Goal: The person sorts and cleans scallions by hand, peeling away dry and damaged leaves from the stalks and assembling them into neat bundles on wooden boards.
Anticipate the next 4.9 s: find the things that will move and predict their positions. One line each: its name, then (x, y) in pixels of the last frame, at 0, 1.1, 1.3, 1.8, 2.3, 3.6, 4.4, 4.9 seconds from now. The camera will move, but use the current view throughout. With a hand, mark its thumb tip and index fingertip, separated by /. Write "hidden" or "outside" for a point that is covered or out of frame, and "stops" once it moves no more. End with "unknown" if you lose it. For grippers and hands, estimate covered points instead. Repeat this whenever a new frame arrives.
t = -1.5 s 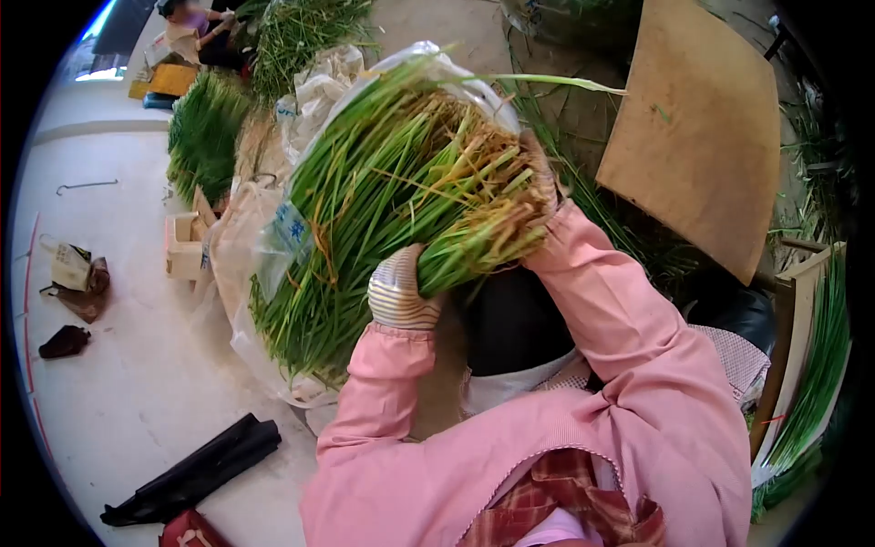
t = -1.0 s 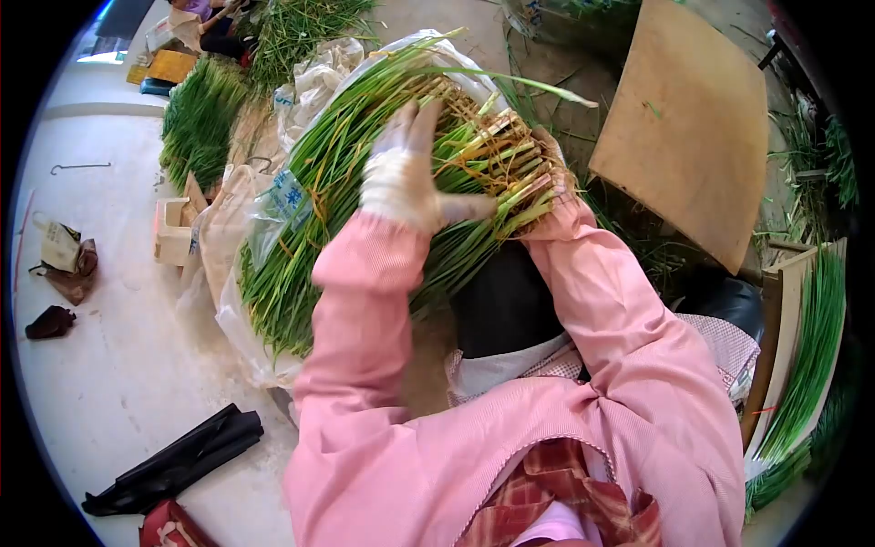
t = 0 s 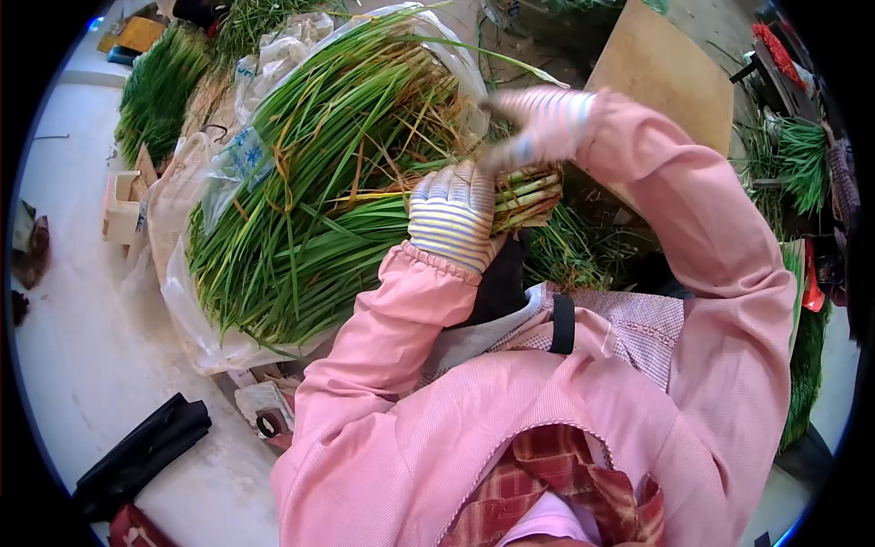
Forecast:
large bunch of scallions: (372, 235) (365, 258) (372, 256) (448, 239) (528, 225) (655, 199) (633, 194) (631, 195)
left hand: (501, 228)/(487, 160) (519, 228)/(512, 191) (516, 225)/(513, 194) (389, 182)/(381, 167) (540, 356)/(546, 335) (636, 203)/(623, 195) (622, 138)/(598, 149) (648, 157)/(615, 104)
right hand: (499, 167)/(496, 108) (538, 252)/(491, 171) (538, 255)/(482, 188) (537, 185)/(524, 203) (625, 349)/(609, 305) (630, 277)/(617, 258) (598, 291)/(587, 279) (572, 299)/(598, 268)

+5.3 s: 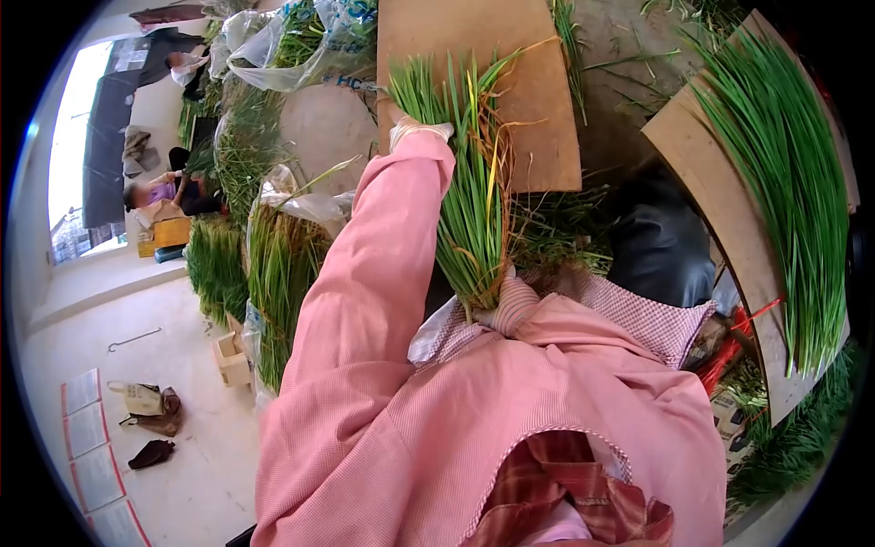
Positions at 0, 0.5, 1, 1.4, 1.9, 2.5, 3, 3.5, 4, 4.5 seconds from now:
large bunch of scallions: (468, 185) (432, 169) (321, 242) (311, 284) (308, 225) (378, 175) (176, 203) (242, 181) (289, 314) (360, 106)
clump of dry yellow leaves: hidden hidden (432, 197) (385, 231) (388, 301) (437, 250) (483, 256) (426, 305) hidden hidden
left hand: (453, 127)/(393, 110) (397, 108)/(403, 107) (249, 171)/(254, 148) (258, 201)/(267, 157) (252, 130)/(256, 124) (293, 84)/(263, 81) (114, 191)/(86, 174) (92, 224)/(91, 194) (120, 295)/(132, 272) (226, 121)/(237, 111)
right hand: (473, 315)/(504, 263) (489, 291)/(505, 239) (443, 302)/(421, 198) (399, 284)/(382, 243) (429, 320)/(409, 280) (468, 265)/(466, 250) (514, 275)/(517, 252) (457, 271)/(474, 207) (498, 223)/(500, 218) (500, 323)/(502, 294)

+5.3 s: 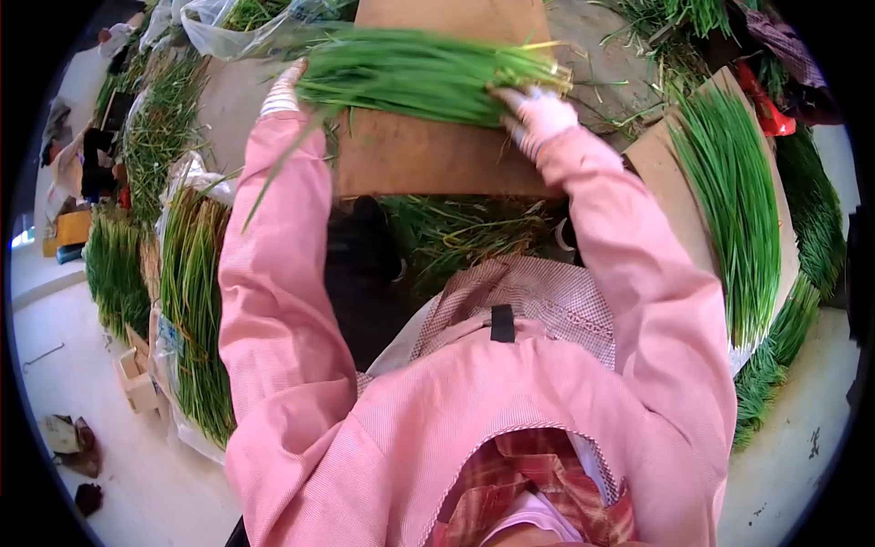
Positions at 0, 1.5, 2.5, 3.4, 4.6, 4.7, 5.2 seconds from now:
small handful of scallions: hidden (432, 193) (449, 212) (420, 208) (499, 187) (507, 208) (493, 227)
left hand: (306, 59)/(308, 65) (450, 216)/(445, 222) (432, 219)/(428, 214) (430, 214)/(417, 211) (371, 187)/(378, 187) (311, 182)/(310, 180) (444, 248)/(443, 255)
right hand: (509, 121)/(500, 92) (505, 238)/(506, 231) (477, 223)/(476, 217) (466, 260)/(461, 223) (490, 256)/(488, 247) (507, 258)/(504, 248) (513, 253)/(498, 258)

